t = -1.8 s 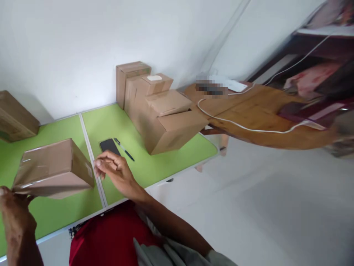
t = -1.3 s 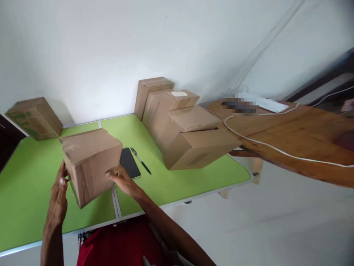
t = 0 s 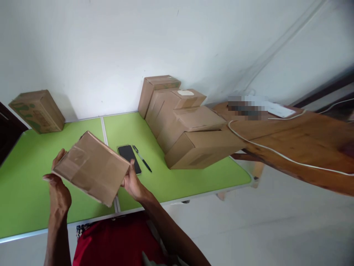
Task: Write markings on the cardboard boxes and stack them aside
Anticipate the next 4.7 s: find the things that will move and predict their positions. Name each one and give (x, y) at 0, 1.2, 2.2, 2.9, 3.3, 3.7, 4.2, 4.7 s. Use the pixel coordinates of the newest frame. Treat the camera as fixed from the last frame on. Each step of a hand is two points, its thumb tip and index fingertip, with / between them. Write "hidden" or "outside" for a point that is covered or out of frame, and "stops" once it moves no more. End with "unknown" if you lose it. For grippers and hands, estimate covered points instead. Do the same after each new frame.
plain taped cardboard box: (92, 168) (97, 179) (107, 178) (104, 179) stops
black and clear pen: (142, 159) (142, 159) (142, 151) (152, 160) (150, 160) (169, 143) (145, 153) (141, 151)
right hand: (132, 159)/(101, 165) (109, 161)/(113, 141) (142, 156)/(144, 153) (130, 157)/(128, 155) (124, 158)/(123, 163) (144, 144)/(142, 146) (147, 161)/(148, 161) (121, 168)/(133, 158)

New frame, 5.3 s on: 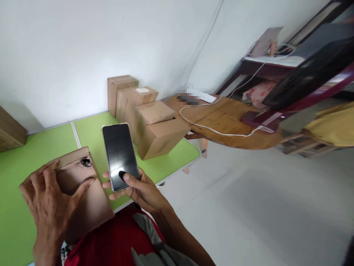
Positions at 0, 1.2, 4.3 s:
plain taped cardboard box: (76, 194) (76, 194) (196, 177)
smartphone in clear case: (121, 157) (114, 162) (120, 161)
left hand: (90, 179)/(56, 162) (89, 179)/(55, 161) (156, 190)/(141, 159)
right hand: (122, 175)/(114, 166) (118, 155)/(118, 168) unknown

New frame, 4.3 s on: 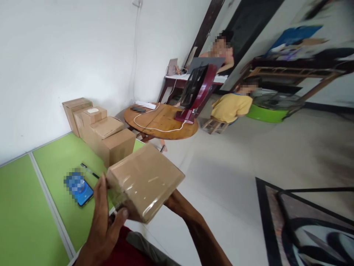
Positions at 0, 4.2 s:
plain taped cardboard box: (145, 182) (124, 166)
left hand: (118, 207)/(101, 179) outside

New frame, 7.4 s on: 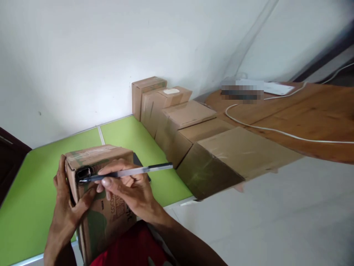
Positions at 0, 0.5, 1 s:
black and clear pen: (127, 172) (122, 171) (146, 130)
right hand: (103, 179)/(101, 177) (91, 182)/(95, 181) (138, 144)/(138, 147)

